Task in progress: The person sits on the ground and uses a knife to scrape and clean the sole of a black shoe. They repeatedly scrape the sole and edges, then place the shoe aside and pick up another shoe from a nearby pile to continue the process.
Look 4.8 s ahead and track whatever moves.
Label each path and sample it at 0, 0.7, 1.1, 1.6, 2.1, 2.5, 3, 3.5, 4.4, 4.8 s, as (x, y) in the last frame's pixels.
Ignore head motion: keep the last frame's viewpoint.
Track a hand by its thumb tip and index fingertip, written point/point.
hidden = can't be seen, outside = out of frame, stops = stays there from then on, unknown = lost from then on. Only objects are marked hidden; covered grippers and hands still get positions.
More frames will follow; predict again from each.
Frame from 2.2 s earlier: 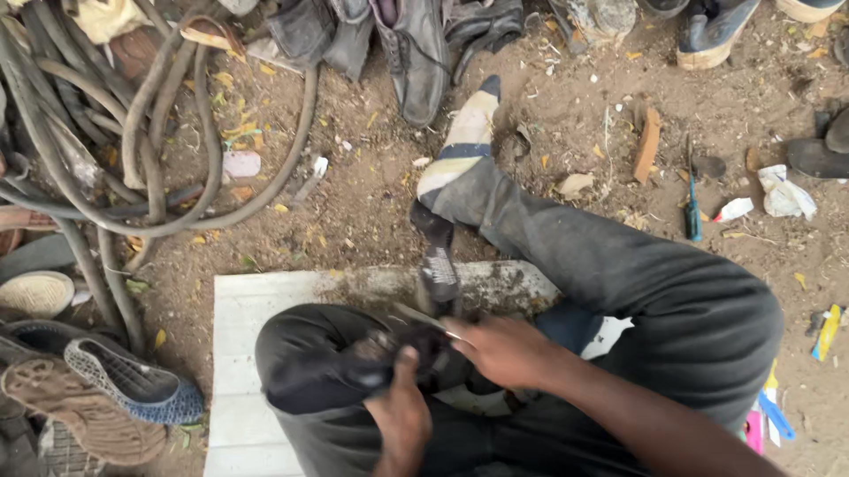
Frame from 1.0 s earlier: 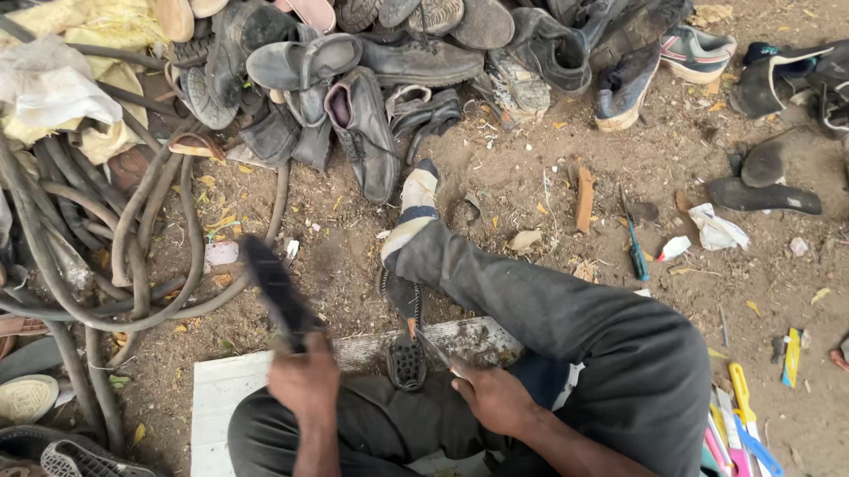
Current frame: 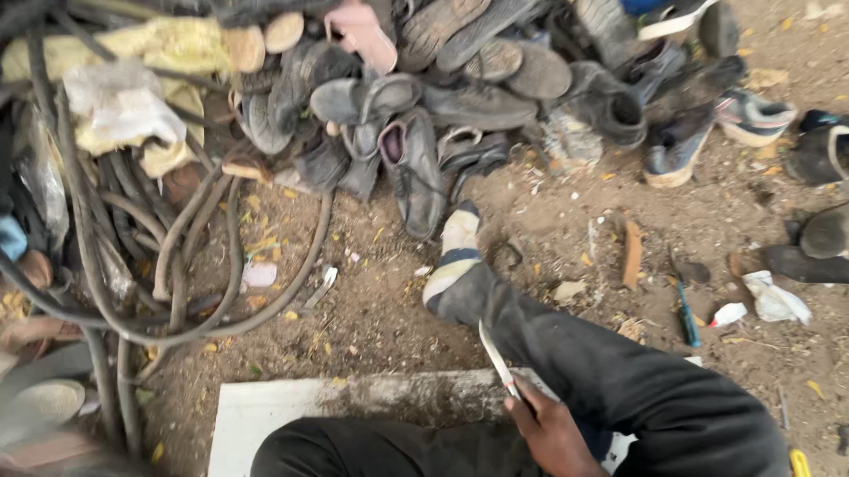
knife with red-and-white handle: (501, 367) (445, 220) (421, 296) (497, 356) (468, 363) (468, 380) (450, 367) (457, 400) (481, 447) (474, 440)
black lace-up shoe with purple lining: (414, 172) (403, 243) (399, 356) (431, 326) (451, 333) (447, 336) (447, 339) (459, 349) (479, 365) (483, 370)
left hand: (265, 417)/(263, 407) (337, 332)/(330, 326) (367, 364)/(367, 345) (406, 348)/(400, 333) (443, 369)/(442, 362) (443, 368)/(438, 366) (435, 368)/(432, 365) (453, 385)/(451, 380) (467, 382)/(466, 381) (461, 377)/(462, 377)
right hand: (504, 398)/(507, 377) (435, 267)/(452, 254) (433, 331)/(440, 314) (522, 399)/(526, 412) (485, 392)/(483, 367) (492, 422)/(490, 393) (474, 414)/(476, 384) (461, 428)/(463, 426) (475, 475)/(473, 458) (467, 451)/(464, 445)

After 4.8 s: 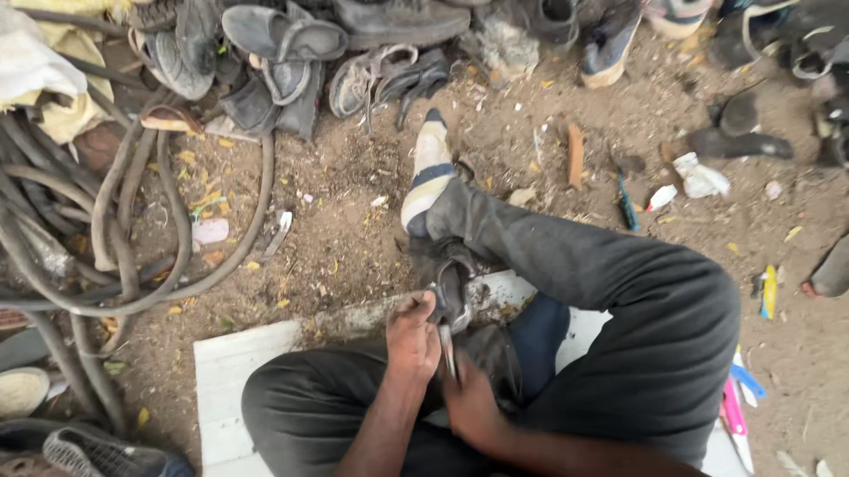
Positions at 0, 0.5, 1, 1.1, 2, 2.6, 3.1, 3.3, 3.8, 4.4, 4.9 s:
knife with red-and-white handle: (447, 351) (426, 344) (481, 370) (469, 312) (430, 292) (442, 268) (430, 280) (435, 289) (422, 299) (429, 345) (446, 296)
black lace-up shoe with purple lining: (443, 278) (437, 283) (423, 284) (391, 260) (357, 265) (379, 273) (383, 280) (387, 284) (386, 282) (384, 274) (385, 260)
left hand: (427, 297)/(428, 297) (423, 301)/(422, 298) (428, 340)/(433, 338) (430, 301)/(429, 301) (402, 249)/(398, 243) (428, 257)/(413, 240) (413, 265)/(409, 265) (411, 262)/(401, 267) (396, 259)/(386, 264) (372, 250)/(367, 248) (397, 264)/(376, 251)
right hand: (442, 361)/(439, 358) (418, 352)/(415, 356) (482, 386)/(484, 383) (477, 336)/(474, 326) (434, 313)/(437, 304) (446, 281)/(448, 277) (436, 298)/(438, 292) (437, 309)/(439, 302) (434, 326)/(432, 305) (444, 374)/(446, 368) (459, 321)/(465, 319)

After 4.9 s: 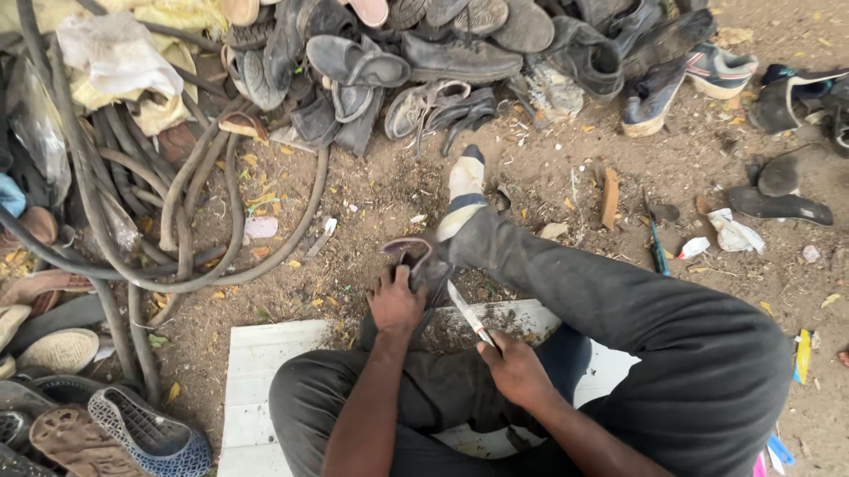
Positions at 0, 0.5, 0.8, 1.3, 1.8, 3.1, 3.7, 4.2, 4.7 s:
knife with red-and-white handle: (471, 319) (462, 314) (477, 346) (461, 372) (447, 388) (437, 277) (430, 284) (436, 364) (469, 409)
black lace-up shoe with purple lining: (415, 278) (425, 288) (428, 289) (428, 300) (422, 307) (401, 307) (381, 291) (382, 316) (329, 409)
left hand: (426, 283)/(407, 268) (439, 281)/(421, 273) (441, 281)/(424, 274) (435, 276)/(420, 275) (416, 266)/(415, 270) (425, 281)/(410, 283) (425, 279)/(414, 279) (393, 278)/(384, 283) (296, 374)/(297, 372)
right hand: (481, 345)/(486, 345) (466, 324)/(462, 307) (480, 359)/(477, 342) (463, 389)/(463, 379) (450, 409)/(453, 391) (448, 295)/(445, 287) (443, 314)/(443, 307) (440, 367)/(440, 362) (494, 428)/(473, 401)

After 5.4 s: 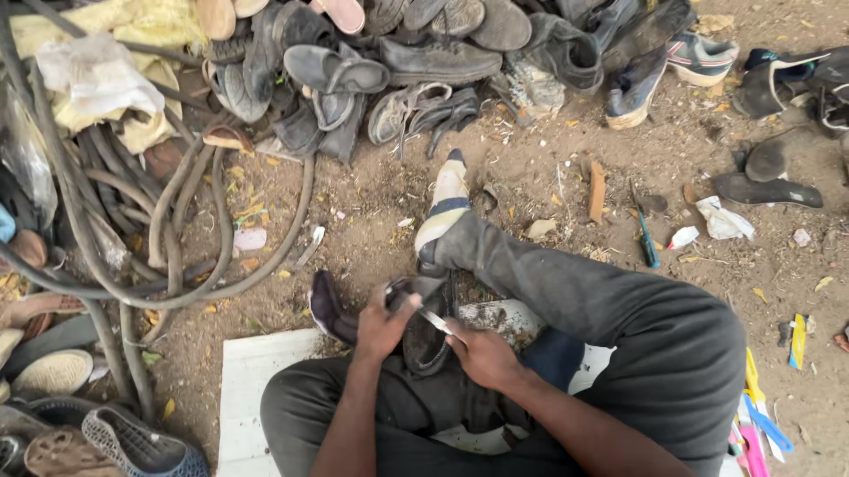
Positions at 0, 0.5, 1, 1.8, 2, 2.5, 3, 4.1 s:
knife with red-and-white handle: (436, 322) (451, 340) (453, 337) (437, 324) (440, 355) (434, 357) (452, 308) (436, 304)
black lace-up shoe with purple lining: (371, 311) (328, 310) hidden hidden hidden hidden hidden hidden
small dusty black shoe: (340, 138) (340, 138) (340, 138) (340, 138) (340, 138) (350, 199) (374, 249) (425, 275)
left hand: (420, 305)/(390, 283) (322, 300)/(299, 302) (476, 270)/(464, 272) (194, 335)/(166, 334) (356, 201)/(337, 194) (366, 244)/(336, 212) (370, 284)/(369, 280) (421, 303)/(418, 304)
right hand: (452, 345)/(448, 322) (466, 362)/(460, 343) (464, 351)/(459, 337) (458, 347)/(457, 331) (444, 359)/(444, 345) (441, 364)/(441, 352) (463, 338)/(466, 320) (454, 338)/(451, 305)

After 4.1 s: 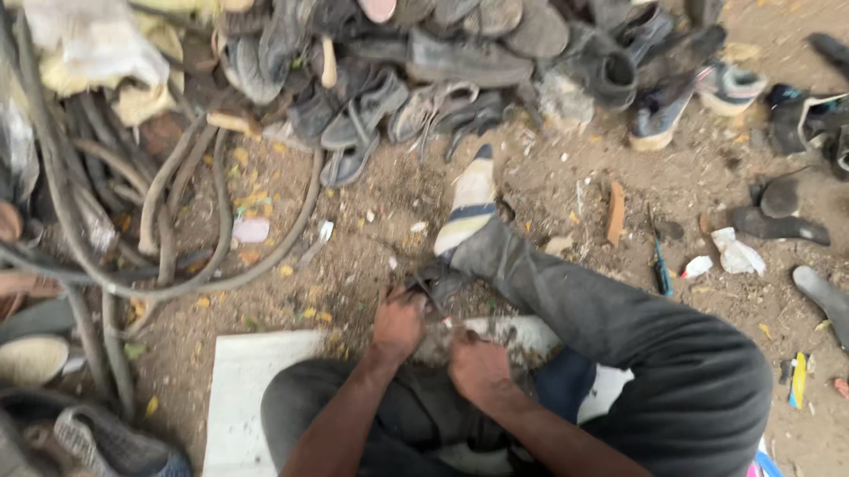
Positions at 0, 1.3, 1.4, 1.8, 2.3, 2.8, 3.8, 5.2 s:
knife with red-and-white handle: (439, 310) (425, 325) (429, 354) (438, 370) (453, 363) (443, 377) (484, 353) (449, 366)
small dusty black shoe: (432, 281) (430, 287) (430, 284) (441, 296) (461, 305) (459, 304) (473, 291) (418, 295)
left hand: (423, 308)/(419, 308) (413, 303)/(412, 298) (413, 300)/(409, 295) (431, 313)/(430, 311) (444, 318)/(445, 318) (439, 351)/(442, 336) (492, 283)/(488, 285) (420, 275)/(416, 281)
right hand: (456, 347)/(454, 312) (429, 349)/(432, 346) (429, 363)/(431, 361) (435, 376)/(435, 367) (445, 380)/(445, 378) (437, 382)/(436, 379) (482, 363)/(484, 355) (457, 382)/(456, 368)

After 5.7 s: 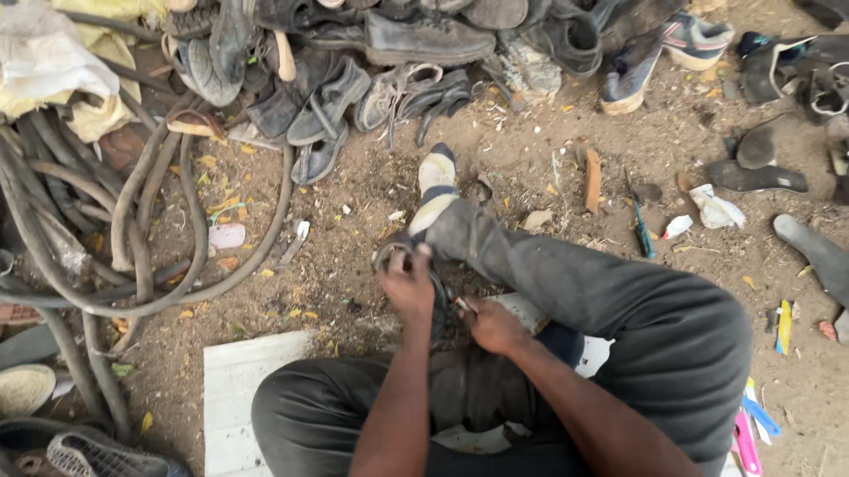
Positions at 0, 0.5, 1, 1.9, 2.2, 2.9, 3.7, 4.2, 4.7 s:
knife with red-and-white handle: (459, 302) (463, 336) (455, 350) (458, 374) (457, 326) (444, 307) (482, 357) (454, 318) (433, 341)
small dusty black shoe: (414, 281) (413, 288) (411, 281) (405, 298) (407, 302) (411, 308) (372, 410) (405, 258) (458, 163)
left hand: (430, 249)/(413, 255) (423, 279)/(415, 277) (412, 282)/(411, 281) (401, 282)/(385, 285) (389, 288)/(367, 275) (409, 296)/(399, 298) (376, 389)/(356, 377) (424, 284)/(387, 278) (472, 275)/(443, 217)
right hand: (464, 315)/(465, 310) (470, 353)/(470, 339) (459, 354)/(456, 345) (471, 403)/(477, 371) (474, 327)/(480, 331) (452, 323)/(445, 302) (511, 377)/(494, 354) (467, 335)/(464, 316) (449, 358)/(441, 338)

